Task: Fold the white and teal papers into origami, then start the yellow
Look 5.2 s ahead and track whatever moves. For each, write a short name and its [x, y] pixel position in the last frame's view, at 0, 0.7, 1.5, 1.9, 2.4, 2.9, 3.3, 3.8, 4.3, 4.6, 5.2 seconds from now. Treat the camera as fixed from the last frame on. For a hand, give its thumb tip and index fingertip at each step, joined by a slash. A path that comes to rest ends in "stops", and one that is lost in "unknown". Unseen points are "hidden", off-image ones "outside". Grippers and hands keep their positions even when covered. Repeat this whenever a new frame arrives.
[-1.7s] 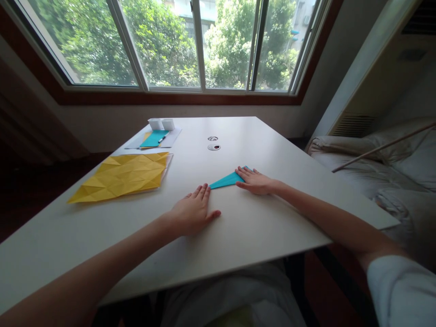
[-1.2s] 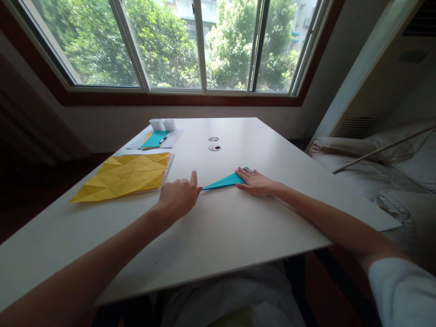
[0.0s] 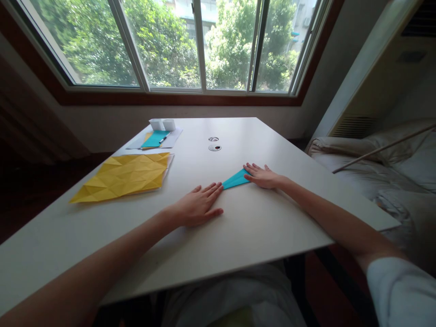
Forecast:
left hand: [222, 211]/[225, 188] [215, 202]/[220, 190] [205, 192]/[206, 198] [189, 192]/[190, 197] [214, 201]/[227, 202] [224, 214]/[235, 205] [225, 215]/[235, 206] [225, 215]/[235, 205] [230, 223]/[241, 211] [230, 224]/[239, 217] [232, 231]/[241, 221]
right hand: [244, 176]/[243, 166] [237, 194]/[230, 187] [231, 189]/[230, 190] [236, 184]/[235, 187] [239, 185]/[232, 189] [238, 188]/[232, 191] [236, 189]/[229, 184] [233, 193]/[226, 185] stops

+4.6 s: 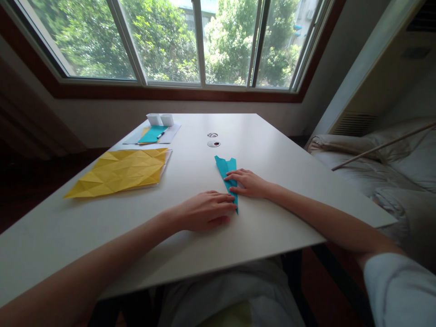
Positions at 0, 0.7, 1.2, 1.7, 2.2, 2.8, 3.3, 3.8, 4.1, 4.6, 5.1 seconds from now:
right hand: [231, 190]/[224, 181] [230, 190]/[224, 181] [230, 189]/[222, 178] [230, 189]/[223, 177] [230, 188]/[223, 177] [231, 187]/[223, 176] [224, 183]/[222, 170] [218, 166]/[218, 157] [216, 159]/[220, 150] [225, 147]/[225, 140] [233, 179]/[227, 177]

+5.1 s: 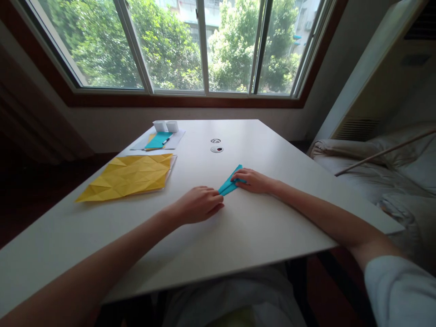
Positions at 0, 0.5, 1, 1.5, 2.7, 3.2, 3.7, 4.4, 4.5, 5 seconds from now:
teal paper airplane: [230, 183] [225, 186] [226, 184] [230, 169] [223, 186] stops
left hand: [222, 207]/[219, 207] [212, 192]/[213, 181] [209, 188]/[212, 188] [207, 183]/[205, 186] [217, 196]/[212, 200] [217, 196]/[211, 200] [217, 196]/[210, 200] [219, 197]/[221, 194] [220, 198]/[222, 196] [214, 216]/[222, 198]
right hand: [237, 185]/[231, 182] [233, 189]/[229, 183] [233, 193]/[228, 181] [245, 166]/[244, 159] [236, 177]/[232, 175] [230, 187]/[223, 181] [232, 193]/[226, 187] stops

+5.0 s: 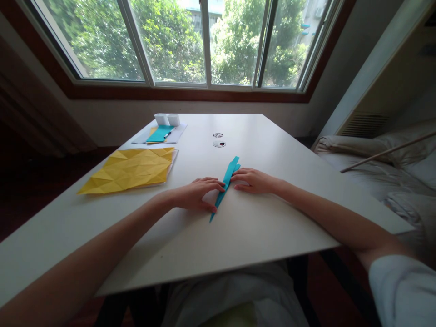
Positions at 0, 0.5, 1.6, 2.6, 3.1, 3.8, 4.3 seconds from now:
left hand: [217, 211]/[225, 192] [213, 223]/[225, 193] [215, 226]/[224, 203] [203, 212]/[201, 212] [207, 180]/[209, 180] [215, 186]/[218, 189] [215, 189]/[217, 192]
right hand: [236, 189]/[229, 184] [237, 179]/[234, 180] [232, 186]/[226, 172] [239, 174]/[237, 163] [244, 180]/[241, 175] [238, 184]/[237, 183] [233, 185]/[235, 186]

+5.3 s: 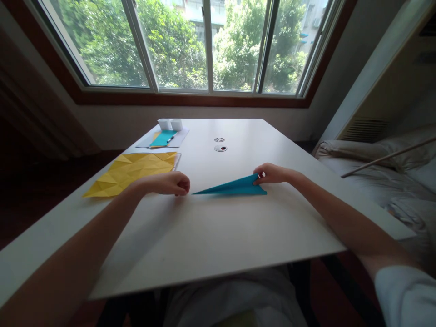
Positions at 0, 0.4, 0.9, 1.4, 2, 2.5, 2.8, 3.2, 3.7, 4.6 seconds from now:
teal paper airplane: [236, 187] [234, 167] [233, 163] [231, 165] [217, 155] [235, 162] [239, 161] [242, 161] [258, 161] [254, 146]
left hand: [184, 194]/[185, 196] [196, 174]/[192, 181] [206, 172]/[211, 182] [207, 172]/[213, 177] [195, 162]/[198, 165] [210, 172]/[210, 173] [204, 172]/[202, 167] [205, 173]/[201, 173] [218, 179]/[212, 180] [212, 175]/[210, 170]
right hand: [255, 184]/[256, 182] [255, 165]/[254, 165] [255, 164]/[254, 163] [251, 169]/[250, 167] [248, 161]/[246, 163] [248, 166]/[251, 162] [252, 166]/[255, 162] [254, 163]/[259, 161] [244, 165]/[243, 162] [249, 157]/[251, 160]

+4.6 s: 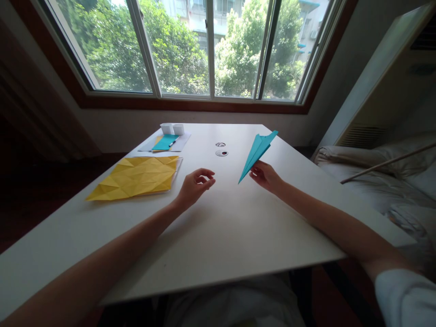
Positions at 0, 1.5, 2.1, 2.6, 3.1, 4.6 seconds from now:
teal paper airplane: [256, 153] [268, 151] [273, 154] stops
creased yellow paper sheet: [140, 176] [140, 176] [140, 176] [148, 174] [203, 187] [235, 206]
left hand: [216, 181]/[214, 176] [207, 180]/[208, 180] [178, 173]/[171, 170] [179, 164]/[173, 167] [209, 184]/[211, 186] [211, 220]/[212, 185]
right hand: [252, 164]/[253, 166] [279, 151]/[278, 149] [257, 178]/[254, 177] [256, 179]/[255, 181] [255, 180]/[254, 183] [262, 212]/[248, 182]

